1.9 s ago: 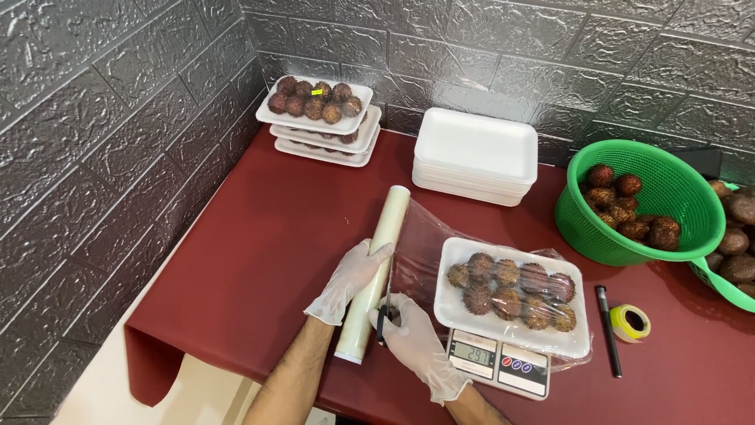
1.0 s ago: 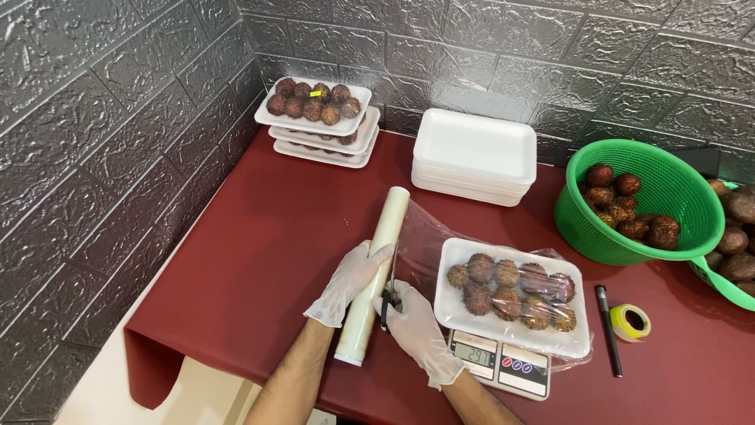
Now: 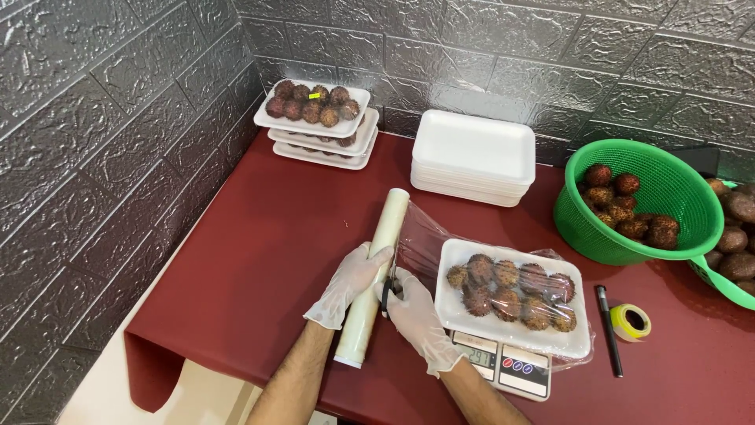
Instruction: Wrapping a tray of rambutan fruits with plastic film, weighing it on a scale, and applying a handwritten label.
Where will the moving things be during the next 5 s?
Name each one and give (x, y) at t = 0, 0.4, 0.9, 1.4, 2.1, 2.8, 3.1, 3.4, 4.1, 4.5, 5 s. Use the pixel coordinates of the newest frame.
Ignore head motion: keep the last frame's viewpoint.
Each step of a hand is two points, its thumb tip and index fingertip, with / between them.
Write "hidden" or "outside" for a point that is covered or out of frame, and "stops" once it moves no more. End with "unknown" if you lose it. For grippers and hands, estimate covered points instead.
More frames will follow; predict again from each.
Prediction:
black-handled scissors: (390, 275) (391, 275) (390, 268) (393, 262) (393, 256) (395, 250) (395, 251) (396, 250) (398, 243) stops
right hand: (379, 286)/(376, 276) (381, 290)/(377, 275) (377, 275)/(394, 263) (382, 271)/(392, 259) (379, 260)/(391, 254) (385, 249)/(392, 248) (385, 250)/(393, 248) (385, 255)/(395, 247) (386, 244)/(396, 239) (385, 248)/(395, 241) (387, 240)/(397, 234)

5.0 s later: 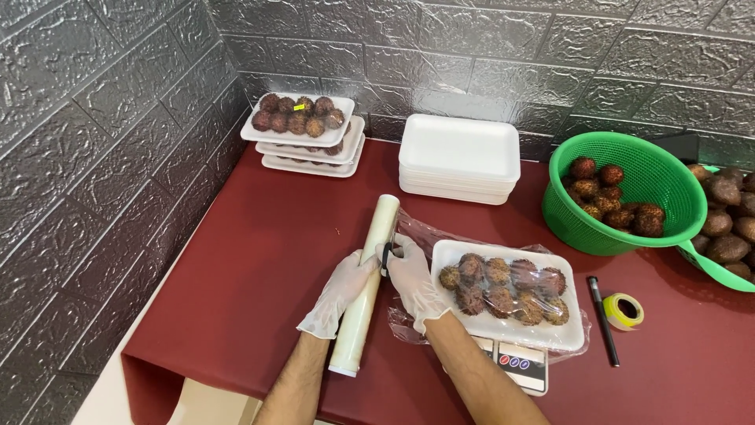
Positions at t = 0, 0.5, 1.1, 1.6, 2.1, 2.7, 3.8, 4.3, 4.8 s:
black-handled scissors: (388, 244) (389, 243) (393, 241) (552, 279) (705, 369) (679, 367) (719, 361) stops
left hand: (380, 259)/(376, 262) (378, 260)/(376, 261) (381, 258)/(378, 260) (385, 255)/(371, 264) (383, 256)/(359, 252) (387, 253)/(372, 240) (437, 253)/(427, 239) (432, 250)/(428, 238) (430, 241)/(427, 236)
right hand: (377, 246)/(387, 239) (380, 245)/(389, 239) (380, 242)/(389, 236) (517, 317)/(516, 268) (656, 386)/(667, 372) (660, 397)/(659, 372) (577, 275)/(574, 257) (583, 270)/(576, 258) (587, 265)/(591, 255)

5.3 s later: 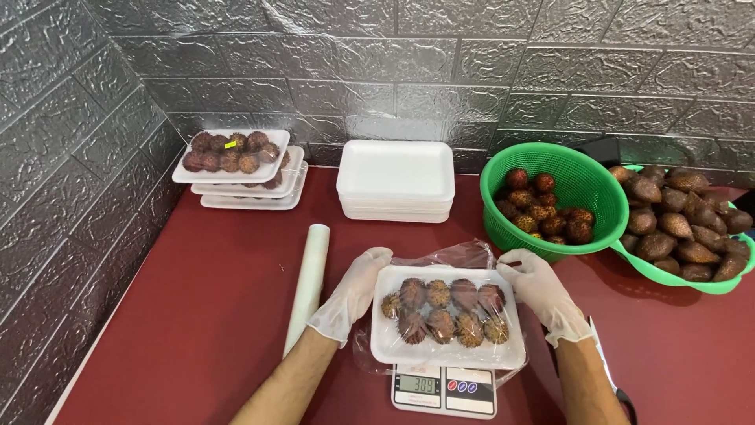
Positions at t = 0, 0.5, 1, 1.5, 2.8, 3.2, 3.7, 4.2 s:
left hand: (389, 256)/(389, 251) (387, 253)/(394, 250) (389, 252)/(401, 264) (380, 254)/(390, 256) (389, 221)/(417, 255) (394, 226)/(420, 263) (396, 242)/(411, 259) (393, 254)/(404, 255)
right hand: (500, 266)/(499, 260) (499, 271)/(481, 253) (497, 274)/(475, 260) (498, 280)/(485, 267) (499, 281)/(486, 253) (495, 279)/(484, 251) (492, 278)/(481, 258) (491, 286)/(489, 277)

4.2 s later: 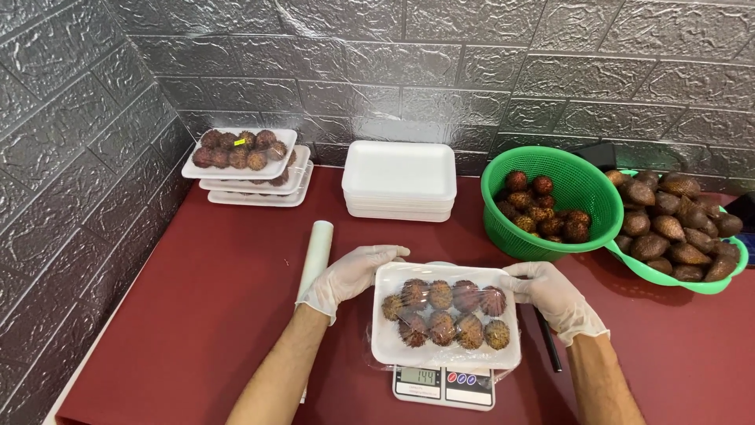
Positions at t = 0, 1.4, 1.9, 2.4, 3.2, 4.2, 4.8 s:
left hand: (396, 250)/(406, 251) (386, 268)/(391, 271) (391, 249)/(395, 257) (368, 285)/(367, 272) (402, 356)/(396, 337) (385, 354)/(389, 356) (365, 355)/(377, 365)
right hand: (490, 282)/(488, 273) (491, 281)/(482, 281) (497, 277)/(488, 287) (528, 311)/(519, 291) (512, 356)/(522, 332) (513, 386)/(513, 344) (520, 401)/(509, 361)

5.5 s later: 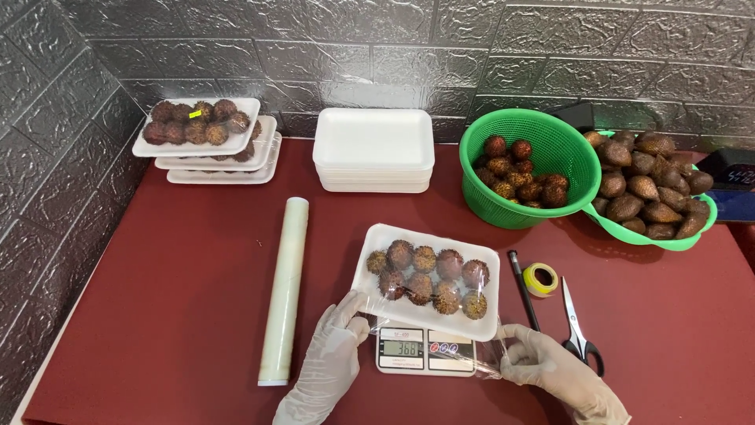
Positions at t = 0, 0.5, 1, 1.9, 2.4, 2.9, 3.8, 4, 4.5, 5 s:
left hand: (345, 338)/(356, 344) (362, 332)/(362, 342) (338, 316)/(335, 288) (353, 254)/(366, 247) (359, 224)/(368, 216) (368, 237)/(359, 228) (365, 218)/(366, 210) (342, 255)/(346, 242) (344, 297)/(339, 273) (347, 276)/(344, 251)
right hand: (503, 376)/(488, 344) (492, 371)/(484, 347) (539, 313)/(527, 284) (502, 319)/(497, 298) (480, 343)/(492, 342) (461, 222)/(453, 206) (479, 241)/(471, 223) (491, 258)/(484, 237) (504, 297)/(504, 278) (501, 316)/(503, 300)

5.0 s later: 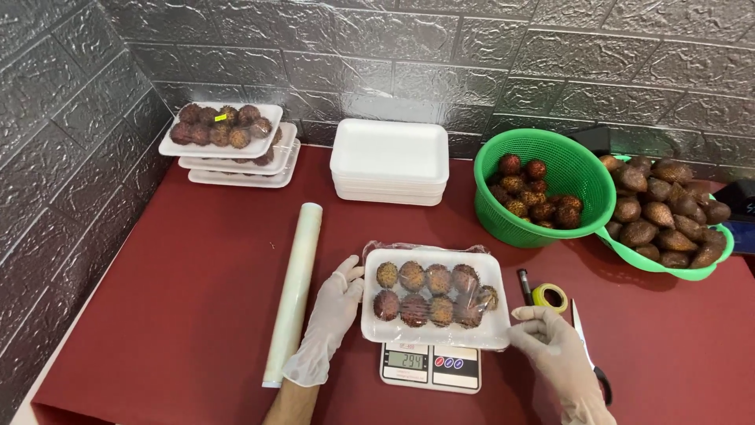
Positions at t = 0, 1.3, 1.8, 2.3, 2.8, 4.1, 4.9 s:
left hand: (357, 282)/(355, 258) (372, 275)/(360, 256) (363, 284)/(351, 258) (364, 273)/(355, 252) (349, 272)/(344, 253) (368, 231)/(374, 227) (381, 224)/(391, 230)
right hand: (509, 333)/(511, 316) (514, 311)/(498, 295) (514, 325)/(511, 307) (511, 295)/(490, 283) (511, 277)/(511, 263) (493, 259)/(486, 243) (491, 270)/(473, 239)

